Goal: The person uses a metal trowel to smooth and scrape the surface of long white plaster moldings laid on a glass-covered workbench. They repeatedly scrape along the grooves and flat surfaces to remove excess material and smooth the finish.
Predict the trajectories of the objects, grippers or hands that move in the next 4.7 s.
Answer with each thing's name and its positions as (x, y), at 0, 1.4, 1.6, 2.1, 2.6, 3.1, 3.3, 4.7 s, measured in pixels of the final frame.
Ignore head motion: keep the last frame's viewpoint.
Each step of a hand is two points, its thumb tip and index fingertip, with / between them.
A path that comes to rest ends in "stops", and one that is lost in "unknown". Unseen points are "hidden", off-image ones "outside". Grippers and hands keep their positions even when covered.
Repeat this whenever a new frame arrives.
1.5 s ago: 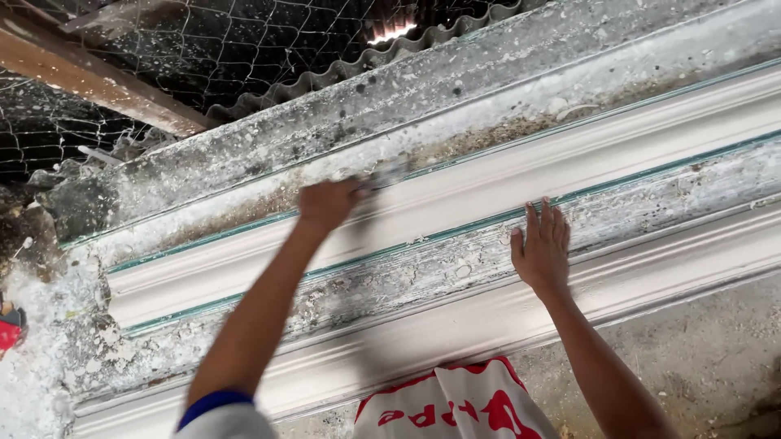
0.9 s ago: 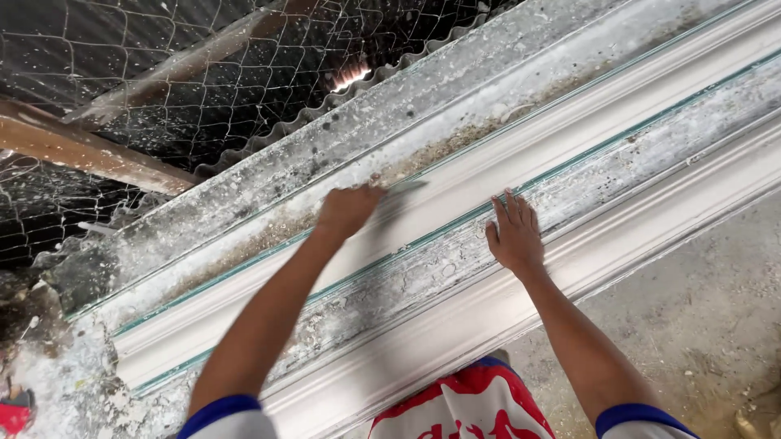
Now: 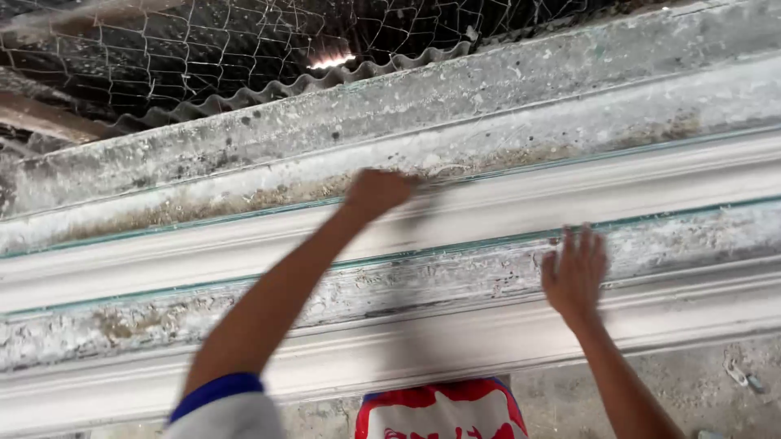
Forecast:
metal trowel (putty knife): (423, 183) (261, 214) (278, 213) (269, 207) (452, 176) (503, 163) (444, 179) (520, 153)
left hand: (405, 186)/(421, 181) (245, 225)/(241, 214) (262, 223)/(266, 213) (267, 218)/(269, 198) (441, 185)/(435, 178) (478, 173)/(486, 159) (427, 187)/(436, 173) (515, 160)/(499, 153)
right hand: (544, 252)/(563, 225) (562, 252)/(577, 226) (560, 254)/(580, 227) (564, 254)/(585, 229) (554, 251)/(576, 227) (658, 234)/(679, 209) (742, 220)/(766, 194) (750, 212)/(773, 186)

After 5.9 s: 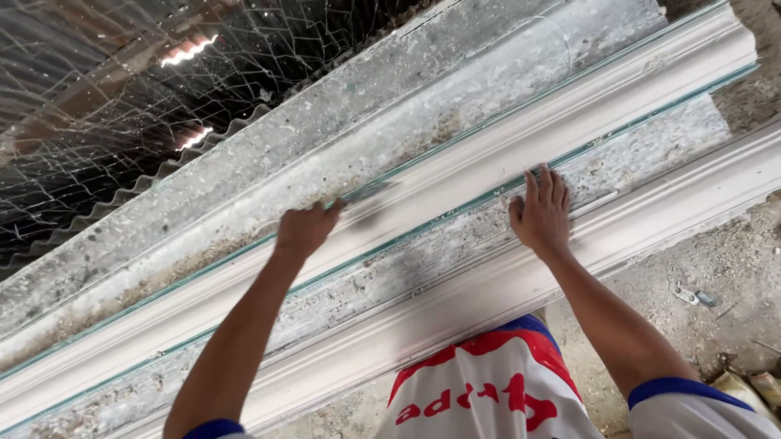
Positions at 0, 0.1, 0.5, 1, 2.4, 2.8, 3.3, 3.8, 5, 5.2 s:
metal trowel (putty knife): (354, 196) (398, 174) (581, 81) (420, 148) (672, 42) (579, 73) (703, 15) (706, 27) outside (646, 20)
left hand: (330, 218)/(338, 200) (373, 191)/(384, 177) (552, 93)/(554, 92) (417, 158)/(398, 155) (651, 49)/(649, 49) (574, 85)/(556, 79) (686, 33)/(675, 32) (695, 35)/(687, 26) outside (648, 17)/(600, 8)
right hand: (516, 198)/(531, 170) (515, 199)/(531, 172) (523, 208)/(529, 175) (661, 137)/(675, 106) (667, 141)/(681, 111) (672, 136)/(693, 102) (668, 140)/(683, 108) stops

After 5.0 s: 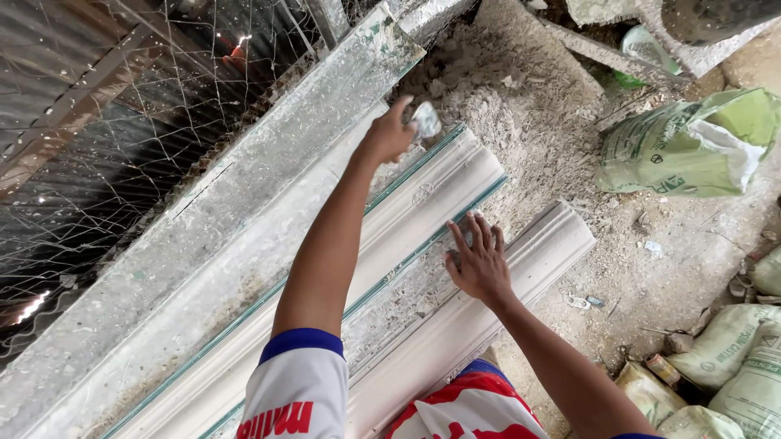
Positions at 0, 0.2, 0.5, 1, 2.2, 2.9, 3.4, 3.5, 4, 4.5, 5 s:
metal trowel (putty knife): (417, 122) (389, 146) (399, 112) (314, 184) outside outside outside outside outside outside outside
left hand: (415, 127)/(405, 98) (383, 149)/(348, 141) (382, 125)/(381, 124) (302, 208)/(310, 191) outside outside outside outside outside outside outside
right hand: (446, 253)/(452, 220) (444, 252)/(449, 218) (442, 251)/(446, 218) (423, 239)/(423, 206) outside outside outside outside outside outside outside

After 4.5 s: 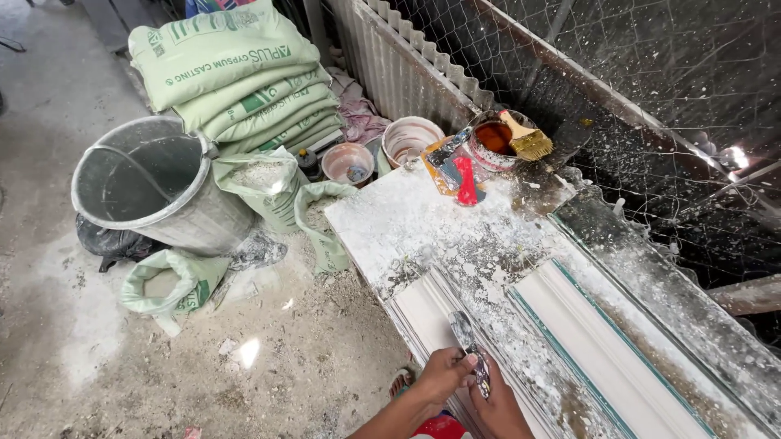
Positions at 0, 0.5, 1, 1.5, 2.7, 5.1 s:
metal trowel (putty knife): (470, 349) (447, 327) (466, 336) (458, 331) (455, 331) hidden
left hand: (475, 357)/(477, 361) (451, 337)/(446, 341) (353, 305)/(349, 322) (433, 315)/(438, 293) (439, 320)/(441, 313) (407, 312)/(406, 305)
right hand: (472, 383)/(480, 349) (452, 358)/(460, 324) (469, 364)/(478, 336) (461, 354)/(469, 332) (453, 347)/(457, 329) unknown

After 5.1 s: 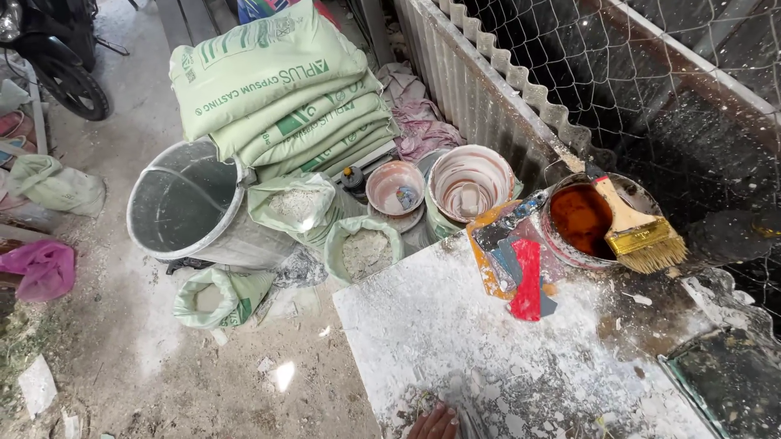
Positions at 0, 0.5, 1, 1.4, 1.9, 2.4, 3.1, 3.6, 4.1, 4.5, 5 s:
left hand: (455, 427)/(453, 418) outside/(467, 425) (460, 424)/(464, 395) (449, 423)/(448, 390) (447, 423)/(447, 388) (445, 421)/(445, 388) (440, 424)/(444, 392) (438, 422)/(440, 390) outside/(461, 424) outside/(451, 412) outside/(447, 436)

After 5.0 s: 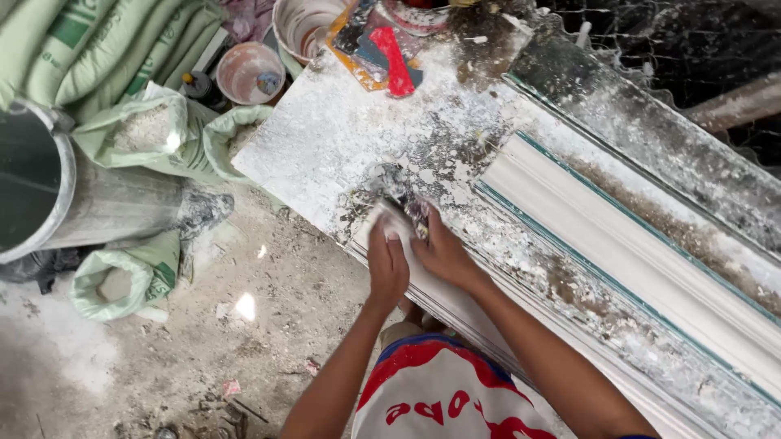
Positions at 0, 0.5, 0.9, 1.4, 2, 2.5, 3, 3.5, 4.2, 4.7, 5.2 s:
metal trowel (putty knife): (411, 215) (401, 212) (390, 203) (452, 251) (496, 299) (474, 281) (412, 208) (544, 306) (586, 328) (516, 302) (643, 407)
left hand: (397, 235)/(395, 216) (389, 223)/(384, 219) (392, 217)/(394, 205) (428, 246)/(447, 244) (471, 280)/(486, 284) (453, 272)/(460, 270) (404, 217)/(415, 211) (524, 304)/(525, 291) (573, 334)/(578, 322) (493, 290)/(521, 296) (611, 398)/(610, 391)
right hand: (413, 241)/(426, 202) (530, 344)/(561, 327) (557, 377)/(618, 399) (544, 371)/(610, 403) (540, 371)/(604, 403) (541, 371)/(607, 403) (539, 366)/(603, 394) (538, 362)/(599, 394) (538, 362)/(602, 392) (606, 424)/outside (598, 415)/outside

